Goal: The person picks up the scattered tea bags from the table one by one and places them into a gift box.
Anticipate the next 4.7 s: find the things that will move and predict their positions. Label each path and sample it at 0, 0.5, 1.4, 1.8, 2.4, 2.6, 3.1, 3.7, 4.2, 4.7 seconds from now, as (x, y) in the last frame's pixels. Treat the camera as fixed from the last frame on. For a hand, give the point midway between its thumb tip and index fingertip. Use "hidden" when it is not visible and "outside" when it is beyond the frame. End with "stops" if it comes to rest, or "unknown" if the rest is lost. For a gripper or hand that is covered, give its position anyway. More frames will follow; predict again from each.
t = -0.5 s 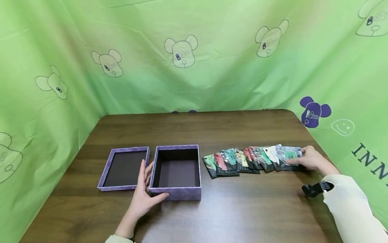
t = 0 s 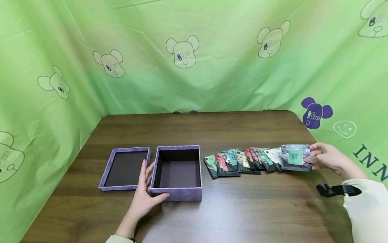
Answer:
gray tea bag with green label: (296, 158) (280, 148) (222, 148) (197, 154) (175, 166) (173, 171) (172, 175) (173, 179) stops
right hand: (318, 157) (302, 149) (244, 147) (219, 151) (194, 161) (190, 163) (188, 168) (190, 165) (212, 156) (244, 147)

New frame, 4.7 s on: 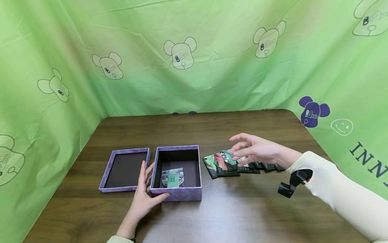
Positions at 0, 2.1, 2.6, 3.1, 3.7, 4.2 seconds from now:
white and black tea bag: hidden (280, 158) (281, 157) (277, 150) (256, 147) (233, 146)
right hand: (242, 147) (288, 151) (288, 148) (287, 141) (269, 138) (247, 137)

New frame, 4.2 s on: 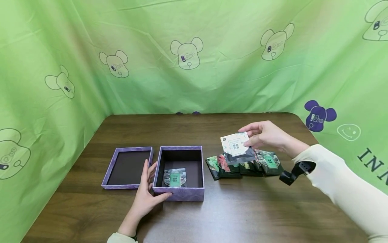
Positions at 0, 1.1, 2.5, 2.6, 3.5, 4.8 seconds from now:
white and black tea bag: (237, 148) (189, 159) (177, 178) stops
right hand: (252, 139) (206, 149) (194, 158) (195, 157) (232, 145) (281, 152)

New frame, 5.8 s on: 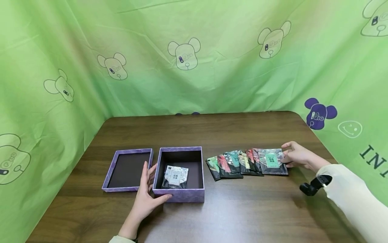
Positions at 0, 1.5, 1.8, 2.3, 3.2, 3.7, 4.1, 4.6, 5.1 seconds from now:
dark tea bag with green label: (273, 161) (218, 146) (200, 153) (180, 165) (171, 175) (174, 176) stops
right hand: (292, 154) (241, 139) (223, 145) (201, 155) (187, 166) (187, 161) (191, 156) (214, 147) (242, 143)

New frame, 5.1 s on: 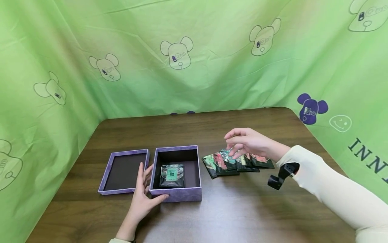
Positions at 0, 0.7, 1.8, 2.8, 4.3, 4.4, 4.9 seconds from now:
pink and black tea bag: (261, 159) (261, 159) (259, 156) (259, 156) (235, 147) (231, 148) (211, 148)
right hand: (237, 141) (264, 143) (272, 154) (276, 149) (253, 138) (250, 138) (231, 137)

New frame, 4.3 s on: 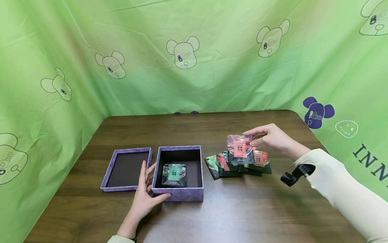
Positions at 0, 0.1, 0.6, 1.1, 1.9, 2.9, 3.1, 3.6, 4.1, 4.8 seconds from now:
pink and black tea bag: (240, 149) (236, 150) (215, 148) (195, 150) (178, 166) (172, 175) (174, 179) stops
right hand: (258, 140) (254, 140) (235, 138) (215, 141) (196, 155) (186, 167) (187, 167) (189, 165) (210, 151) (244, 147)

